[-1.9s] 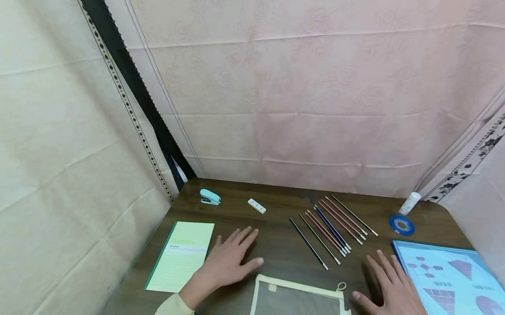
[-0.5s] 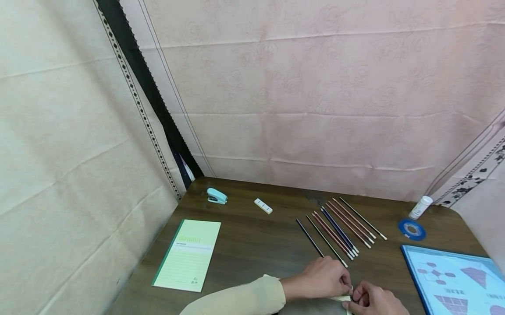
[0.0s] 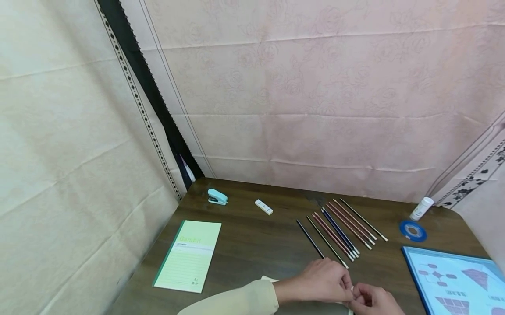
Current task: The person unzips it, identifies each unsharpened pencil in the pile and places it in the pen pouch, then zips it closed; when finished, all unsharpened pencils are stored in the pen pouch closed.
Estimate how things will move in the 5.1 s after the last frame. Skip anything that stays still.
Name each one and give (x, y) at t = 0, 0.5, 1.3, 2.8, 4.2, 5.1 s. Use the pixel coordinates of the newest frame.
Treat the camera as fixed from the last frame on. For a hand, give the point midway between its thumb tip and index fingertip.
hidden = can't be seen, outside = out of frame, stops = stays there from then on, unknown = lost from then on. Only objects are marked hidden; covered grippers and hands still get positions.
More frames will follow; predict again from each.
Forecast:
mesh pen pouch with pale yellow zipper: (308, 309) (311, 310) (306, 304) (305, 292) (305, 281) (300, 276)
left hand: (348, 295) (338, 296) (311, 284) (265, 261) (255, 241) (278, 262)
right hand: (346, 302) (345, 303) (339, 299) (349, 289) (349, 289) (341, 288)

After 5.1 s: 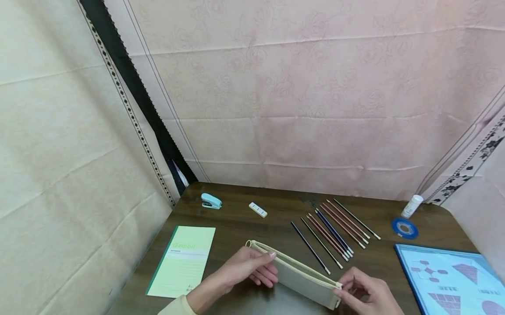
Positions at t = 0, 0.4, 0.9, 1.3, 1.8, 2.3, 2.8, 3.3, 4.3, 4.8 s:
mesh pen pouch with pale yellow zipper: (295, 277) (294, 280) (286, 284) (283, 286) (282, 288) (282, 288) (282, 288) (282, 289) (284, 287) (284, 285)
right hand: (335, 288) (330, 294) (324, 300) (322, 303) (320, 255) (311, 244) (308, 249) (307, 250) (312, 248) (304, 244)

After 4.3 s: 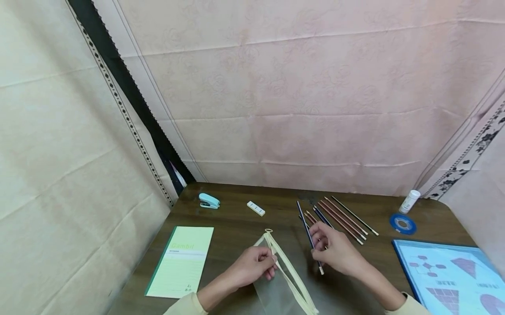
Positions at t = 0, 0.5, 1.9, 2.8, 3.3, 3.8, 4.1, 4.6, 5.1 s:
dark blue pencil: (309, 236) (304, 240) (290, 270) hidden hidden hidden hidden hidden hidden
right hand: (309, 246) (301, 242) (291, 270) (310, 245) (318, 238) (321, 243) (320, 245) (318, 244) (314, 240)

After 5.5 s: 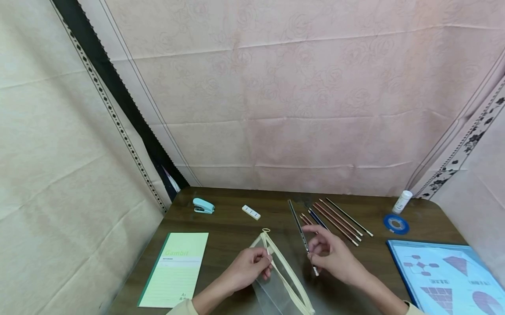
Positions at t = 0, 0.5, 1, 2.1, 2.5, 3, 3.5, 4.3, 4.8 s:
dark green pencil: (303, 237) (295, 253) (288, 262) (286, 271) hidden hidden hidden hidden hidden
right hand: (304, 244) (296, 257) (292, 268) (289, 275) (289, 264) (304, 247) (318, 235) (337, 226) (336, 228)

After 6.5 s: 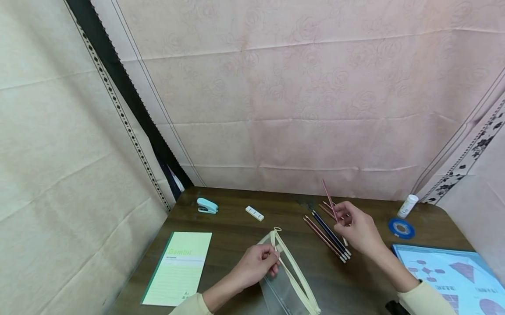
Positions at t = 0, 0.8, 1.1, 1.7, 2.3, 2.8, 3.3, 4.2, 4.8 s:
red striped pencil: (335, 212) (314, 230) (307, 242) (297, 260) (291, 265) hidden hidden hidden hidden
right hand: (333, 218) (313, 227) (305, 239) (294, 261) (294, 268) (294, 271) (301, 256) (329, 223) (338, 221)

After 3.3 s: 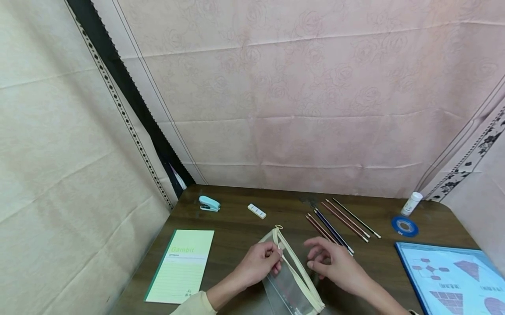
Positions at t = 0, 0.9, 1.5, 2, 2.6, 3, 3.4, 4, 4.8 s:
red striped pencil: (345, 222) (345, 222) (345, 222) (345, 223) (344, 225) (344, 227) (340, 221) (327, 223) (304, 250)
right hand: (304, 255) (331, 221) (341, 220) (343, 225) (344, 226) (342, 226) (339, 221) (324, 221) (304, 253)

